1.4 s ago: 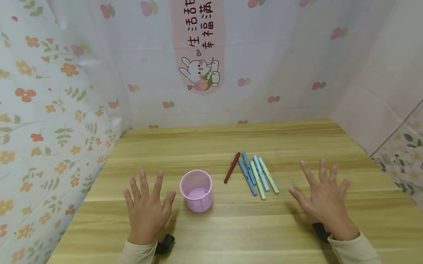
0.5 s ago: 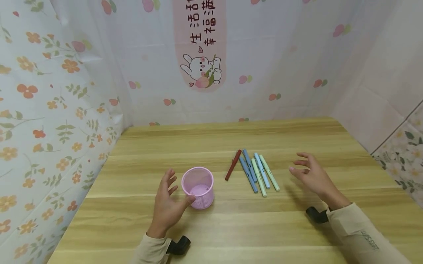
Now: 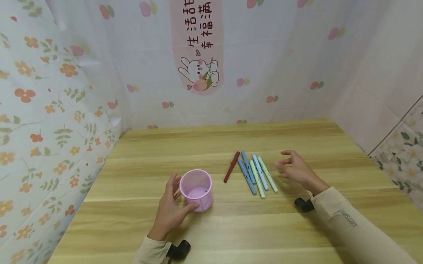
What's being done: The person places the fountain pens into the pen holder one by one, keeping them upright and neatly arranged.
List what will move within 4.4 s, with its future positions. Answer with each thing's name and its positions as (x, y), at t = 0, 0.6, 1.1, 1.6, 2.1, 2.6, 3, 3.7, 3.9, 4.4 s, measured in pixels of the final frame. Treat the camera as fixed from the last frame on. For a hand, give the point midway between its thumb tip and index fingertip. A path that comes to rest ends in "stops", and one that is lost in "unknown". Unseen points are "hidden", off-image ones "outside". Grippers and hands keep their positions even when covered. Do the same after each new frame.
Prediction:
light green fountain pen: (268, 175) (268, 175) (268, 175) (268, 174) (272, 175) (274, 173) (268, 167) (258, 164) (256, 164) (251, 162)
right hand: (281, 158) (271, 161) (267, 164) (267, 166) (271, 167) (272, 163) (267, 158) (260, 151) (258, 151) (254, 150)

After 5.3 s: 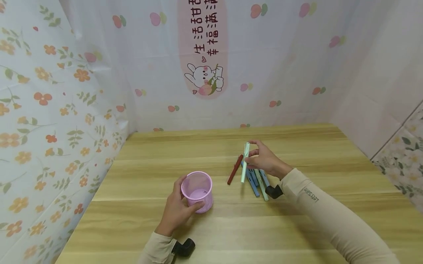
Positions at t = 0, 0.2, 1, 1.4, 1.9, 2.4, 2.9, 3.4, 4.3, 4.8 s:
light green fountain pen: (245, 162) (243, 162) (234, 161) (229, 161) (224, 162) (218, 165) (214, 166) (211, 167) (199, 182) (199, 182)
right hand: (249, 150) (247, 149) (238, 147) (233, 148) (228, 149) (223, 151) (220, 150) (215, 153) (211, 162) (219, 158)

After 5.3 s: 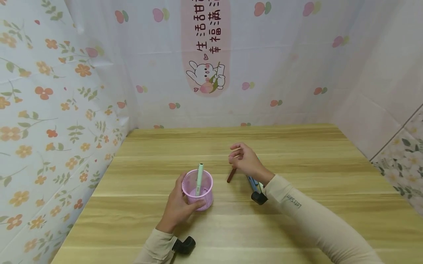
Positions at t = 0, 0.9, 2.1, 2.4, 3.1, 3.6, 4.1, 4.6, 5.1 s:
right hand: (232, 154) (250, 151) (260, 156) (260, 160) (264, 166) stops

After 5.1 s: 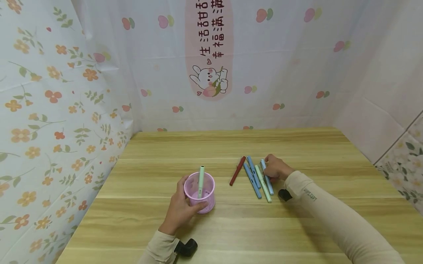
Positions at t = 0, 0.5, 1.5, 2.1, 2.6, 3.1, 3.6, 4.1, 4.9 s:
light blue fountain pen: (268, 177) (268, 176) (266, 172) (262, 170) (257, 170) (252, 169) (247, 169) (242, 167) (236, 166)
right hand: (269, 168) (269, 167) (267, 165) (263, 162) (259, 159) (255, 157) (252, 156) (247, 155) (242, 153)

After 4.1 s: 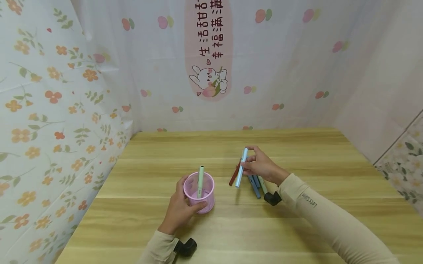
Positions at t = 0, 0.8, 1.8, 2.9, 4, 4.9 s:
light blue fountain pen: (242, 167) (235, 166) (222, 167) (213, 170) (205, 182) (205, 182)
right hand: (247, 155) (241, 153) (229, 153) (219, 158) (228, 160) (247, 157)

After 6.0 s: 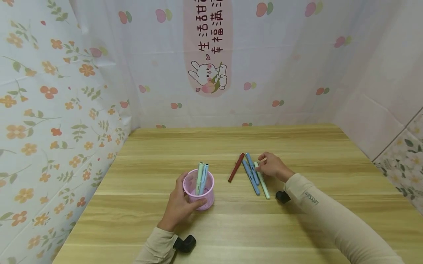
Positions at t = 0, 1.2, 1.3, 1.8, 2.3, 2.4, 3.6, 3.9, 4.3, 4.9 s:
light green fountain pen: (262, 180) (266, 179) (266, 179) (260, 176) (259, 173) (258, 173) (243, 170) (239, 169) (237, 167) (232, 166)
right hand: (260, 165) (263, 168) (262, 167) (259, 162) (257, 160) (256, 159) (245, 152) (242, 152) (240, 150) (235, 149)

